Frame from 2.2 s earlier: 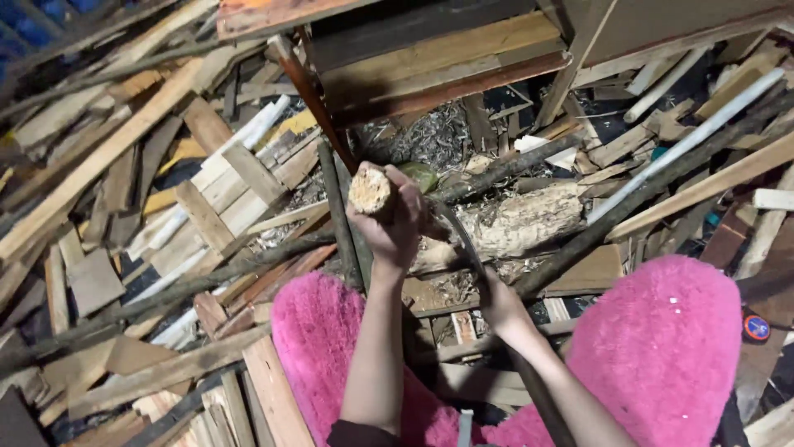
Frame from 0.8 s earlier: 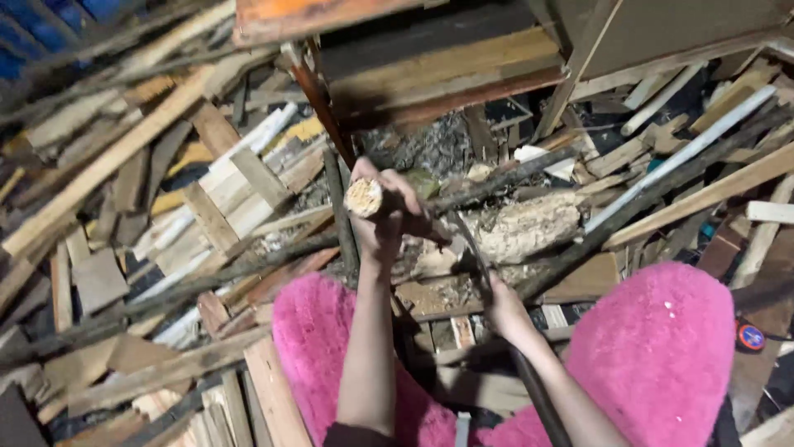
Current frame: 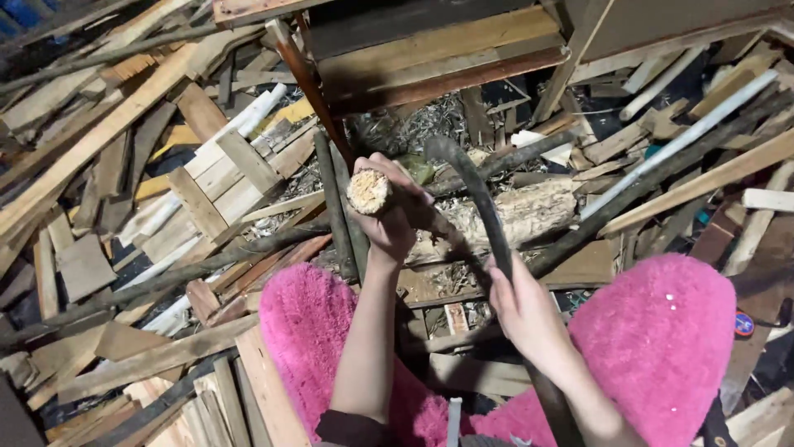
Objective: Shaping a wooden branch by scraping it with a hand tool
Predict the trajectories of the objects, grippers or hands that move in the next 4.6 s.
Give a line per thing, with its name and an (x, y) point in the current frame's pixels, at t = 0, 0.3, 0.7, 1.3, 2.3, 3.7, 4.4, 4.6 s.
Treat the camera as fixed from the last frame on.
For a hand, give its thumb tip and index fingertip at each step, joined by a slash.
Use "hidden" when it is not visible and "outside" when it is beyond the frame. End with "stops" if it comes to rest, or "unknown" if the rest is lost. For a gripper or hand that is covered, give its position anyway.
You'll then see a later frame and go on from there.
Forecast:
partly peeled wooden branch: (414, 211) (396, 208) (399, 200) (399, 204) (406, 199) (400, 210) (395, 201) (396, 198)
long-handled hooked billhook blade: (515, 302) (502, 313) (495, 316) (499, 309) (499, 299) (492, 315) (489, 301) (486, 315)
left hand: (386, 207)/(403, 181) (368, 202)/(387, 176) (367, 192)/(385, 174) (370, 182)/(387, 173) (390, 172)/(398, 166) (366, 205)/(393, 178) (368, 168)/(376, 159) (368, 161)/(375, 158)
right hand: (489, 275)/(482, 260) (485, 289)/(477, 278) (476, 295)/(468, 288) (475, 292)/(469, 278) (481, 285)/(475, 265) (477, 285)/(471, 272) (470, 278)/(467, 265) (475, 284)/(475, 265)

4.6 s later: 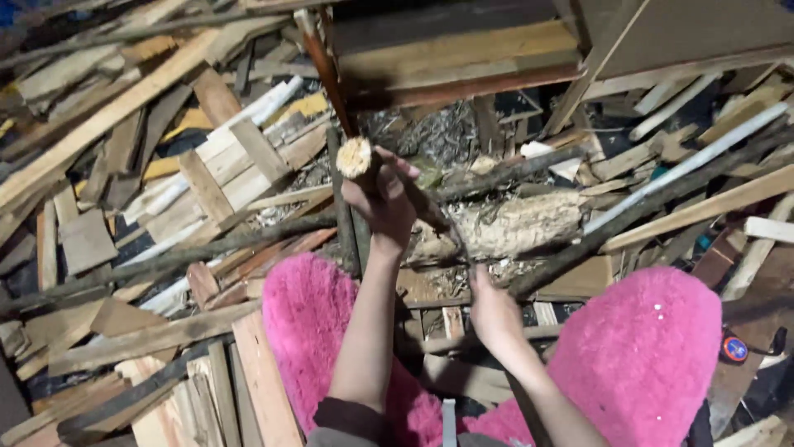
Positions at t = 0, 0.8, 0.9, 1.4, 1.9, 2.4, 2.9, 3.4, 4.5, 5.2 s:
partly peeled wooden branch: (409, 194) (411, 197) (413, 195) (364, 212) (401, 197) (473, 197) (489, 263) (496, 244) (387, 185) (388, 192)
long-handled hooked billhook blade: (488, 317) (499, 303) (490, 307) (507, 322) (520, 333) (520, 333) (520, 333) (520, 333) (514, 320) (476, 287)
left hand: (385, 155)/(391, 153) (388, 157)/(392, 156) (386, 156)/(393, 156) (242, 142)/(294, 133) (328, 119)/(346, 122) (467, 171)/(471, 157) (466, 241)/(505, 210) (487, 244)/(500, 230) (395, 136)/(385, 128) (385, 145)/(376, 133)
right hand: (478, 285)/(479, 267) (482, 281)/(477, 260) (482, 297)/(480, 264) (510, 252)/(491, 242) (455, 300)/(447, 297) (498, 270)/(472, 298) (506, 268)/(478, 276) (532, 272)/(521, 292) (491, 278)/(488, 274) (456, 262)/(447, 256)

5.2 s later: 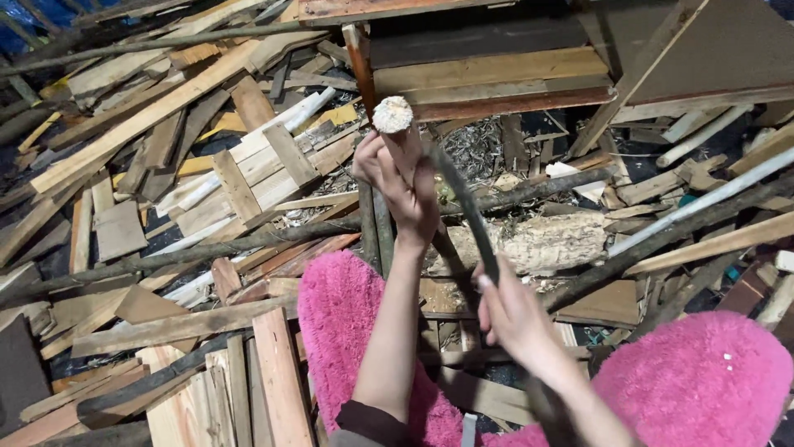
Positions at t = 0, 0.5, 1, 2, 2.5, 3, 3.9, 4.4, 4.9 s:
long-handled hooked billhook blade: (506, 308) (499, 315) (488, 331) (496, 327) (501, 320) (509, 313) (506, 320) (503, 319) (492, 321)
left hand: (427, 159)/(417, 146) (449, 169)/(424, 148) (445, 165)/(416, 152) (425, 157)/(397, 142) (415, 156)/(396, 146) (427, 154)/(410, 148) (380, 172)/(396, 161) (416, 159)/(373, 126) (417, 167)/(387, 156)
right hand: (484, 280)/(475, 274) (484, 298)/(478, 300) (469, 308)/(468, 328) (481, 314)/(483, 292) (483, 288)/(474, 287) (487, 282)/(478, 280) (487, 290)/(482, 291) (484, 298)/(473, 295) (478, 309)/(469, 295)

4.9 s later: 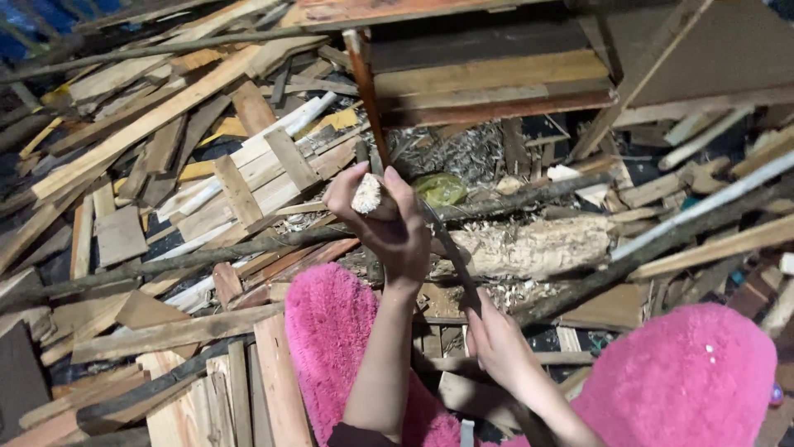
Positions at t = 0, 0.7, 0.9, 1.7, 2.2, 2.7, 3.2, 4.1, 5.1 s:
partly peeled wooden branch: (412, 223) (421, 222) (413, 223) (416, 212) (418, 217) (416, 216) (415, 213) (391, 210) (404, 217)
left hand: (399, 173)/(367, 164) (408, 176)/(380, 164) (398, 180)/(370, 170) (391, 173)/(360, 164) (396, 177)/(373, 164) (394, 171)/(370, 159) (391, 158)/(363, 155) (341, 147)/(335, 143) (380, 180)/(360, 166)
right hand: (473, 313)/(464, 298) (476, 310)/(473, 263) (487, 322)/(468, 286) (479, 315)/(469, 281) (477, 316)/(473, 283) (484, 308)/(476, 282) (478, 299)/(473, 298) (478, 295)/(475, 292) (475, 301)/(464, 286)

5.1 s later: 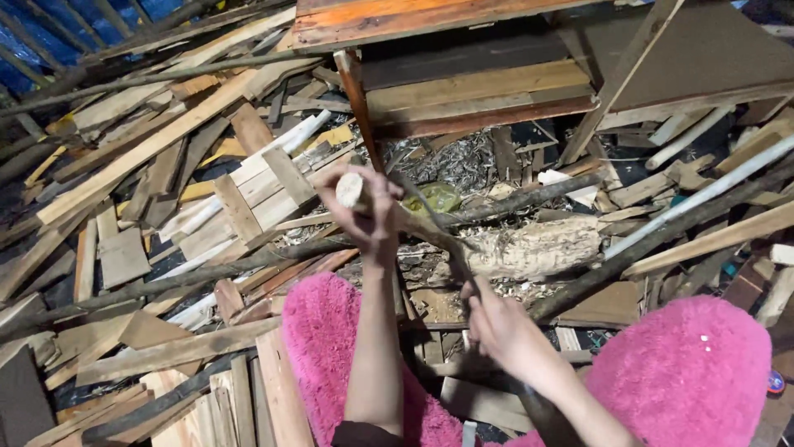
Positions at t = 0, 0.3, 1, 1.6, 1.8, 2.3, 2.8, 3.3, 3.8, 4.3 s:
partly peeled wooden branch: (403, 219) (396, 216) (405, 214) (413, 220) (415, 221) (425, 217) (429, 212) (430, 216) stops
long-handled hooked billhook blade: (484, 310) (484, 318) (488, 315) (498, 321) (491, 319) (491, 321) (498, 321) (506, 326) (500, 325) (511, 320)
left hand: (380, 184)/(361, 172) (361, 189)/(361, 183) (375, 189)/(374, 193) (385, 196)/(384, 203) (394, 206)/(389, 203) (405, 209)/(404, 195) (415, 209)/(416, 202) (416, 230)/(427, 221) (415, 238)/(434, 230) (412, 238)/(435, 228)
right hand: (474, 301)/(464, 288) (468, 299)/(464, 297) (471, 298)/(470, 319) (476, 293)/(475, 298) (474, 303)/(468, 295) (484, 317)/(473, 277) (486, 290)/(481, 314) (487, 302)/(477, 272) (493, 305)/(481, 298) (499, 309)/(485, 298)

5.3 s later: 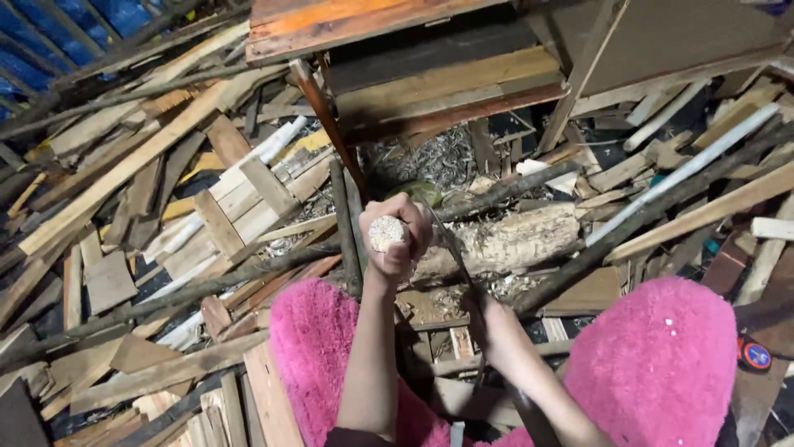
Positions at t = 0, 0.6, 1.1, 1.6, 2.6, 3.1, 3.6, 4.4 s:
long-handled hooked billhook blade: (488, 323) (486, 322) (502, 329) (494, 325) (493, 326) (495, 320) (502, 315) (494, 325)
left hand: (397, 255)/(420, 244) (394, 245)/(408, 229) (402, 249)/(424, 235) (397, 243)/(418, 230) (394, 242)/(414, 230) (390, 244)/(410, 228) (375, 240)/(398, 228) (373, 243)/(400, 237)
right hand: (478, 322)/(466, 306) (475, 320)/(466, 314) (493, 318)/(480, 304) (477, 315)/(471, 314) (485, 318)/(470, 304) (485, 315)/(467, 302) (485, 299)/(476, 310) (470, 308)/(469, 316)

